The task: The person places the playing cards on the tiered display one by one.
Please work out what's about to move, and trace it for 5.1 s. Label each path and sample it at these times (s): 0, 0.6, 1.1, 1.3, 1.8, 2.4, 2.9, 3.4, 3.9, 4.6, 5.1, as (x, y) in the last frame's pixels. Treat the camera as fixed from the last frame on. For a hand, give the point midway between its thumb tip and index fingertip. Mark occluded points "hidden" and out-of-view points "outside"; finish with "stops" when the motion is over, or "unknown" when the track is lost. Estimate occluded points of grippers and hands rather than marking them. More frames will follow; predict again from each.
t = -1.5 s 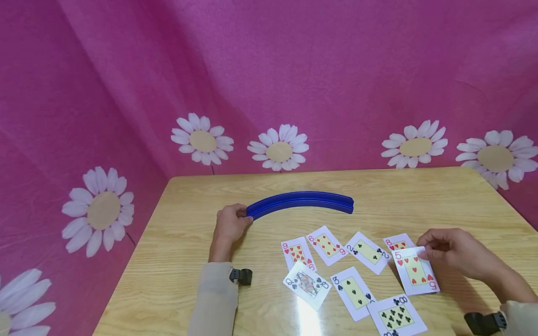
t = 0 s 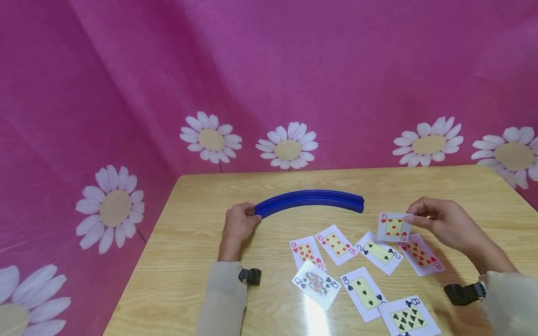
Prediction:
five of hearts playing card: (393, 227) (382, 217) (367, 211) (362, 208) (350, 202) (329, 195) (314, 193) (304, 191) (290, 190) (279, 189) (273, 190)
right hand: (404, 216) (392, 207) (378, 201) (373, 199) (360, 193) (339, 186) (324, 183) (314, 183) (301, 181) (289, 180) (284, 181)

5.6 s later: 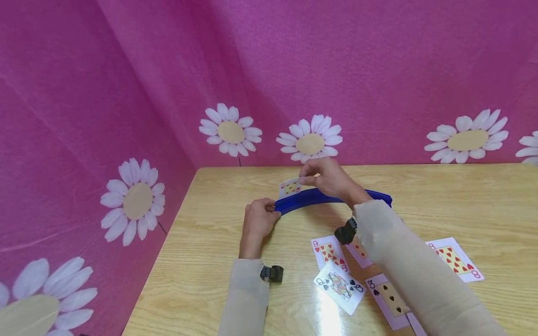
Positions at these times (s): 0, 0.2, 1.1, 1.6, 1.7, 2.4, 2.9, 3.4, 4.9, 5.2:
right hand: (302, 179) (301, 180) (297, 179) (295, 177) (296, 177) (317, 177) (342, 188) (370, 199) (412, 235) (407, 246)

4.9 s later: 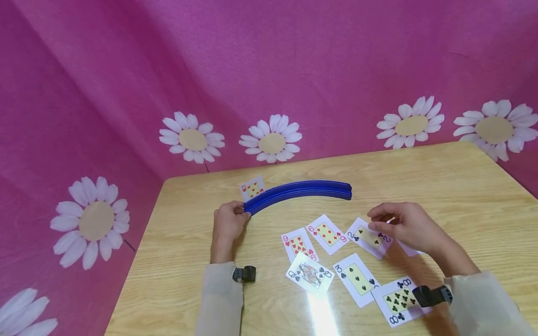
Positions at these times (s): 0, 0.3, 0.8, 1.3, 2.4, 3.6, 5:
three of spades playing card: (357, 279) (357, 279) (357, 279) (357, 279) (356, 276) (350, 264) (341, 245)
right hand: (367, 219) (364, 229) (353, 245) (352, 259) (351, 258) (350, 241) (348, 231)

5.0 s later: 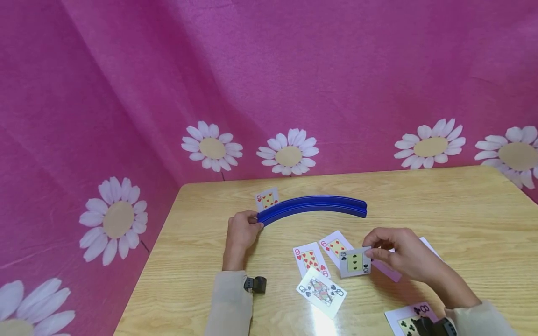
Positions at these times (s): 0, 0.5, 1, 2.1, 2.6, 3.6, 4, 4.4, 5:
three of spades playing card: (355, 262) (350, 253) (341, 245) (316, 226) (309, 221) (287, 212) (281, 210) (275, 210) (273, 210)
right hand: (364, 248) (360, 239) (350, 231) (326, 214) (320, 211) (297, 202) (291, 200) (285, 199) (283, 200)

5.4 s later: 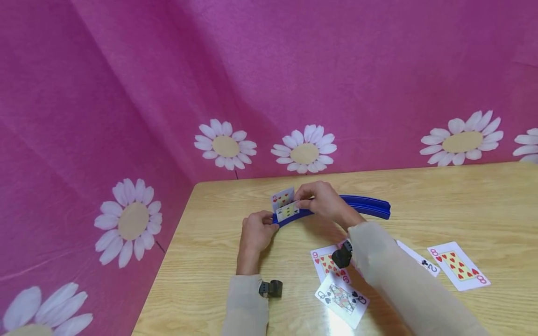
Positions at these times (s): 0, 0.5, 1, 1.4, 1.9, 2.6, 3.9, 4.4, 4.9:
right hand: (297, 202) (298, 200) (302, 199) (311, 206) (320, 218) (327, 230) (330, 267) (332, 275) (332, 276)

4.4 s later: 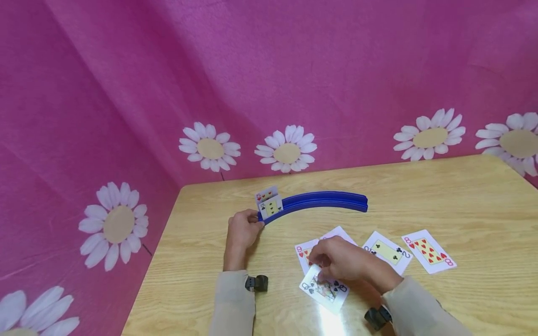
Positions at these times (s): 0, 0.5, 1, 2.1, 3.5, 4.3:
queen of spades playing card: (324, 289) (324, 289) (323, 289) (323, 286) (321, 263) (322, 251)
right hand: (314, 267) (314, 268) (315, 268) (316, 263) (326, 246) (330, 237)

